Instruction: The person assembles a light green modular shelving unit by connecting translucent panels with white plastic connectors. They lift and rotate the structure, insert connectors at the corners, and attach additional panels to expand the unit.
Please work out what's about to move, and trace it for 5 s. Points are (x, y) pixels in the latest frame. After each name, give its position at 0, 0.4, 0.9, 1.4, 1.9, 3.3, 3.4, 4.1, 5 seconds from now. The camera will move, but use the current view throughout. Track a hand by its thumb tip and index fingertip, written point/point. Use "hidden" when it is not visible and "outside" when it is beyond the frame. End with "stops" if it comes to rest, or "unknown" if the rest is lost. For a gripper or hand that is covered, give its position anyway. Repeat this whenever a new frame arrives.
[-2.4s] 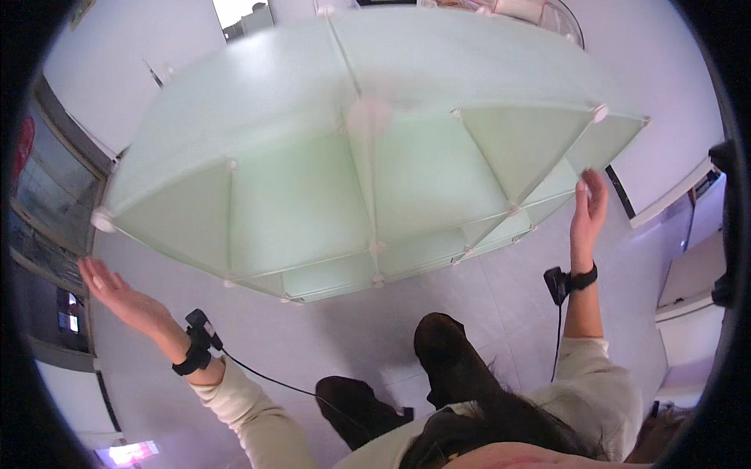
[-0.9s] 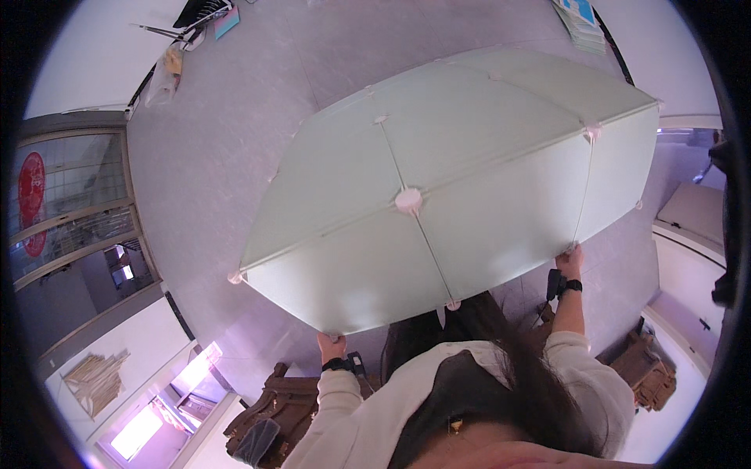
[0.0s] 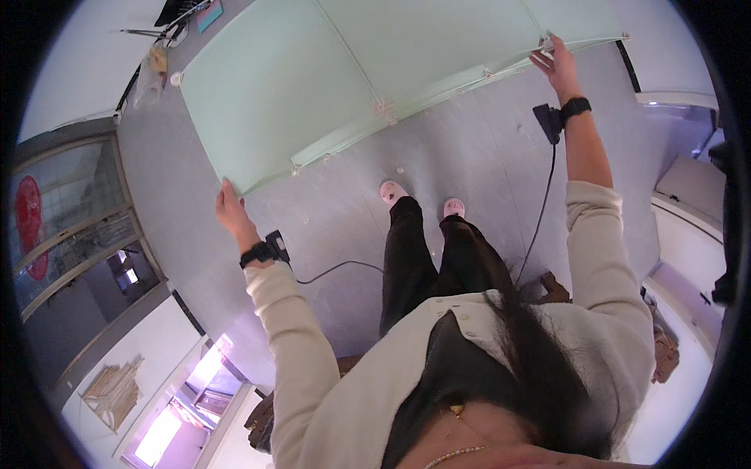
left hand: (224, 182)/(230, 185) (207, 180)/(211, 177) (381, 191)/(379, 193) (402, 173)/(386, 169) (409, 158)/(403, 155) (611, 66)/(604, 61) (611, 56)/(604, 53) (599, 27)/(595, 30) (539, 44)/(534, 45)
right hand: (551, 36)/(544, 37) (554, 26)/(539, 30) (552, 143)/(552, 144) (516, 134)/(521, 121) (517, 139)/(517, 138) (617, 61)/(616, 66) (614, 41)/(615, 47) (574, 3)/(574, 5) (546, 3)/outside

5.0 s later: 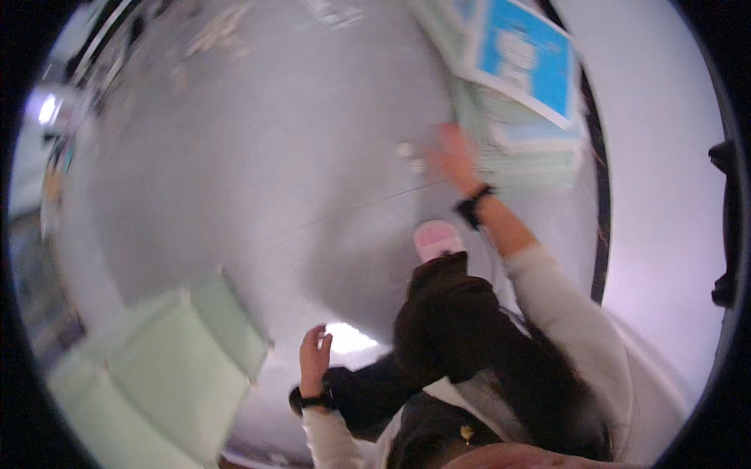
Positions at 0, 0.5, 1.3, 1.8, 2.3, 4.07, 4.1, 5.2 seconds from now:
light green modular shelving unit: (164, 375) (164, 375) (167, 382) (192, 275) (99, 309) (99, 309) (99, 309) (117, 295)
blue cat picture panel: (522, 59) (534, 67) (306, 141) (288, 131) stops
left hand: (328, 335)/(322, 327) (293, 348)/(286, 343) (197, 435)/(197, 435) (139, 350)/(120, 331) (316, 351)/(312, 344) (289, 361)/(280, 363) (276, 359)/(266, 360) (186, 300)/(195, 306)
right hand: (439, 158)/(440, 143) (566, 103)/(558, 99) (377, 133)/(374, 134) (385, 163)/(383, 165) (366, 216)/(370, 212) (492, 195)/(496, 192) (501, 195)/(504, 192) (470, 83)/(471, 72)

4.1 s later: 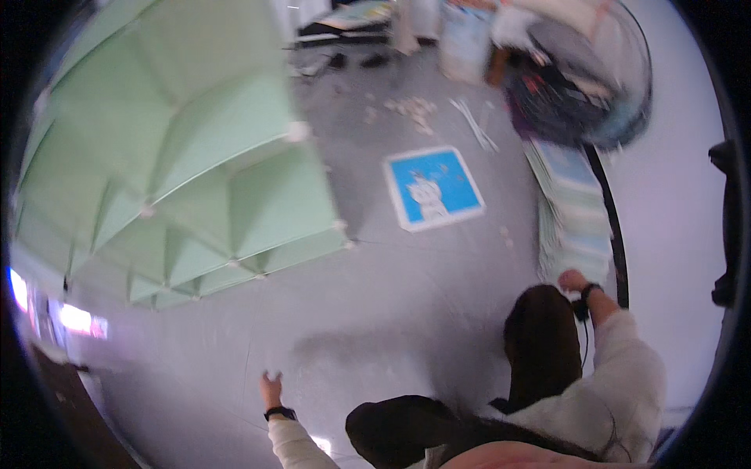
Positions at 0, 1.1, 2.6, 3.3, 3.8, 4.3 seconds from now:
light green modular shelving unit: (176, 170) (213, 176) (238, 256) stops
square light green panel: hidden (545, 182) (535, 179) (546, 189) (539, 180) (528, 167)
left hand: (281, 373)/(265, 370) (292, 228)/(289, 242) (330, 342)/(324, 344) (502, 466)/outside (413, 368)/(404, 352) (436, 406)/(425, 397)
right hand: (556, 283)/(558, 283) (547, 208)/(549, 202) (540, 204)/(540, 201) (580, 191)/(585, 190) unknown

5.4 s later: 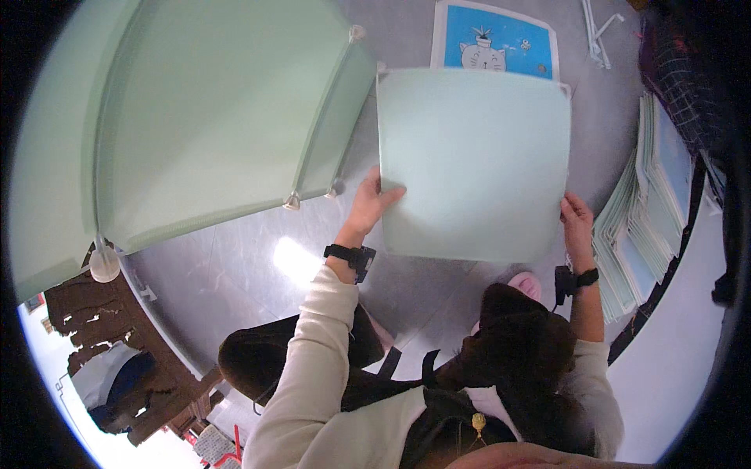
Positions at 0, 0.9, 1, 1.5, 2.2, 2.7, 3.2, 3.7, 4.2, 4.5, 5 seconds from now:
square light green panel: (474, 164) (460, 150) (460, 149) (429, 157) (428, 160) (428, 163) (426, 162) (425, 159) (427, 161) (424, 161) (406, 167)
left hand: (403, 191)/(399, 169) (329, 208)/(316, 200) (338, 205)/(326, 192) (334, 197)/(330, 194) (330, 193)/(329, 194) (335, 191)/(327, 196) (334, 193)/(326, 195) (337, 194)/(326, 195) (340, 195)/(330, 197) (337, 197)/(329, 197) (374, 172)/(365, 174)
right hand: (566, 202)/(562, 194) (517, 187)/(512, 180) (514, 182)/(509, 177) (486, 184)/(482, 179) (482, 192)/(478, 185) (477, 198)/(476, 190) (476, 196)/(473, 189) (473, 194)/(473, 187) (473, 192)/(475, 186) (471, 194)/(476, 191) (489, 164)/(476, 169)

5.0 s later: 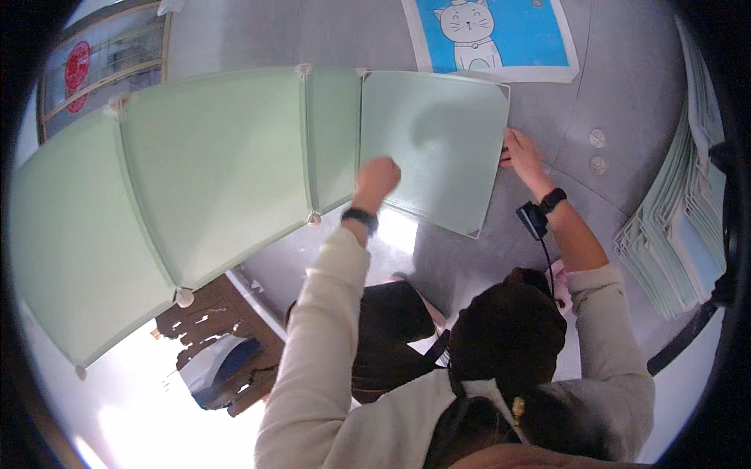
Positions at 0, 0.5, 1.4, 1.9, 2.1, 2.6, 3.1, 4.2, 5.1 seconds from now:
blue cat picture panel: (490, 30) (490, 30) (490, 30) (490, 30) (490, 30) (490, 30) (491, 22) (707, 259) (601, 346)
square light green panel: (432, 148) (436, 132) (450, 133) (455, 128) (454, 128) (446, 140) (436, 133) stops
left hand: (392, 165)/(389, 167) (349, 74)/(345, 74) (349, 90)/(354, 75) (347, 90)/(351, 76) (348, 89)/(347, 79) (362, 80)/(357, 75) (434, 50)/(421, 48) (646, 212)/(650, 205) (698, 149)/(694, 131)
right hand: (507, 131)/(499, 137) (503, 113)/(501, 119) (497, 103)/(496, 110) (493, 99)/(496, 108) (490, 97)/(493, 106) (489, 100)/(492, 109) (587, 148)/(583, 147) (644, 365)/(651, 352) (608, 375)/(614, 375)

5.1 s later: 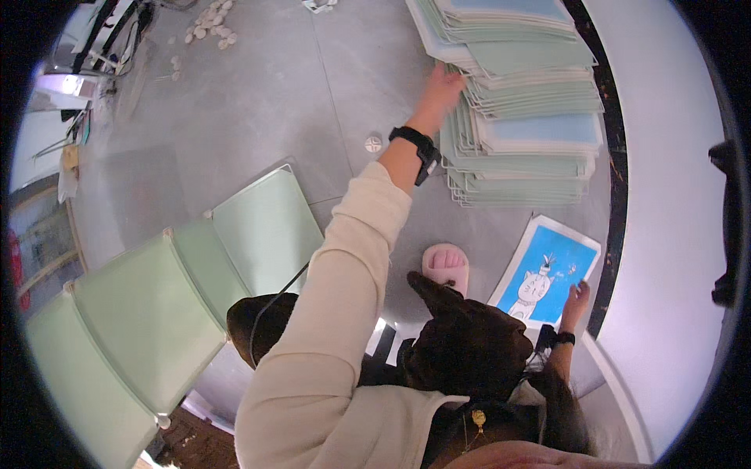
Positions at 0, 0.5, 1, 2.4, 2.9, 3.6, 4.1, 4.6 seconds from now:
blue cat picture panel: (544, 276) (530, 287) stops
narrow light green panel: hidden hidden hidden outside hidden hidden hidden (28, 218)
narrow light green panel: hidden hidden hidden hidden hidden hidden (55, 229) (71, 234)
left hand: (464, 76)/(457, 67) (349, 176)/(351, 179) (255, 405)/(264, 394) (35, 233)/(45, 232) unknown
right hand: (574, 287)/(581, 282) (463, 202)/(464, 194) (559, 343)/(556, 320) outside outside unknown

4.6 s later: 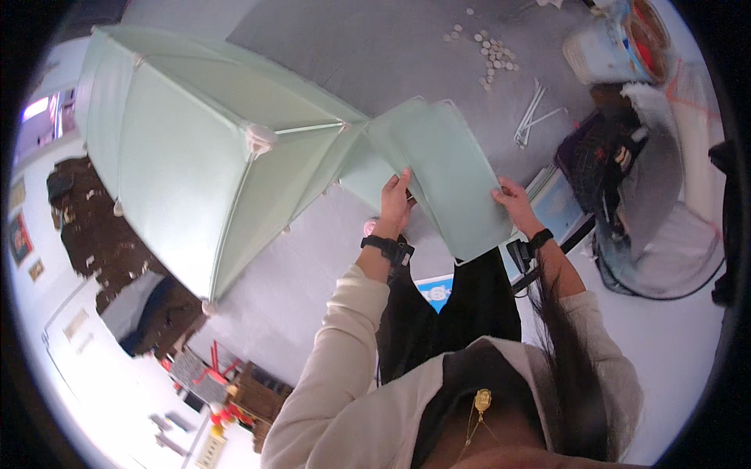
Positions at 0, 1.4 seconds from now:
narrow light green panel: (455, 182) (404, 151)
narrow light green panel: (397, 138) (392, 183)
left hand: (407, 172)/(413, 172) (382, 131)/(386, 122)
right hand: (494, 193)/(492, 182) (427, 159)/(424, 151)

